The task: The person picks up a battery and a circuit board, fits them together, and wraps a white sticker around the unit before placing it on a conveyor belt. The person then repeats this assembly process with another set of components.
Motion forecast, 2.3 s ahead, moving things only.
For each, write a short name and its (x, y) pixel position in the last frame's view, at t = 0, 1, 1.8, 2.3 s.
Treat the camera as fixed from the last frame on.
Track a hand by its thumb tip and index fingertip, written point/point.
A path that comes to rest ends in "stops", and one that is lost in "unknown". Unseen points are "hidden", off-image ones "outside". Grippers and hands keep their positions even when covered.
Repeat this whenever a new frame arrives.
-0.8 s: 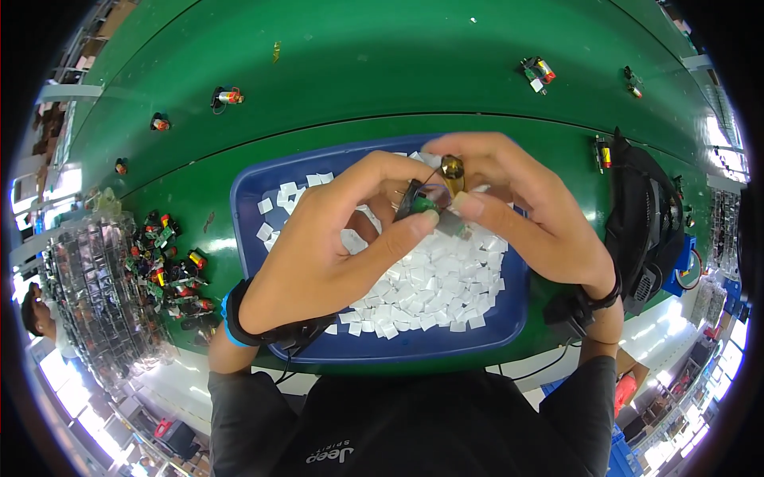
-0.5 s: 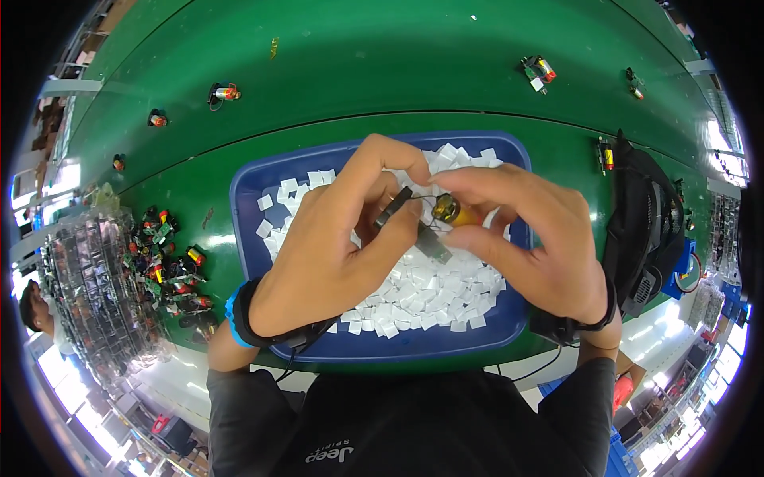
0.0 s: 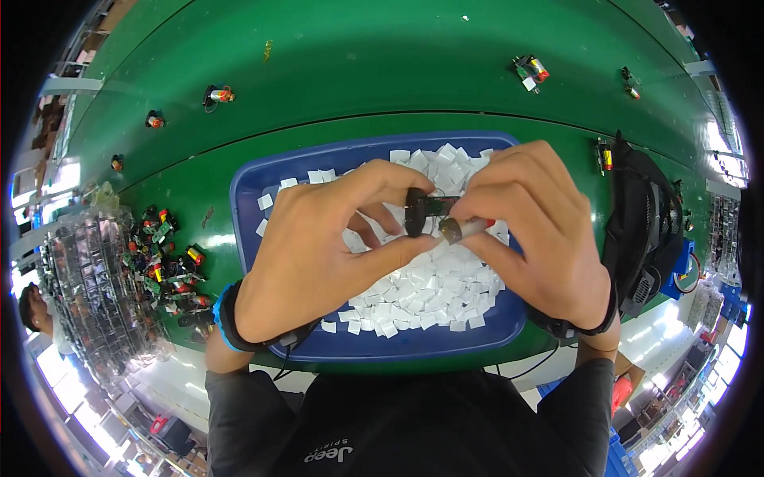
yellow and red cylindrical battery: (466, 227) (446, 233) (454, 219) (469, 219)
green circuit board with black round cap: (430, 209) (424, 200) (432, 207) (441, 193)
left hand: (414, 242)/(421, 192) (403, 228)/(434, 172) (424, 241)/(446, 183) (444, 239)/(445, 168)
right hand: (471, 234)/(468, 198) (458, 252)/(467, 247) (489, 223)/(488, 220) (479, 270)/(508, 218)

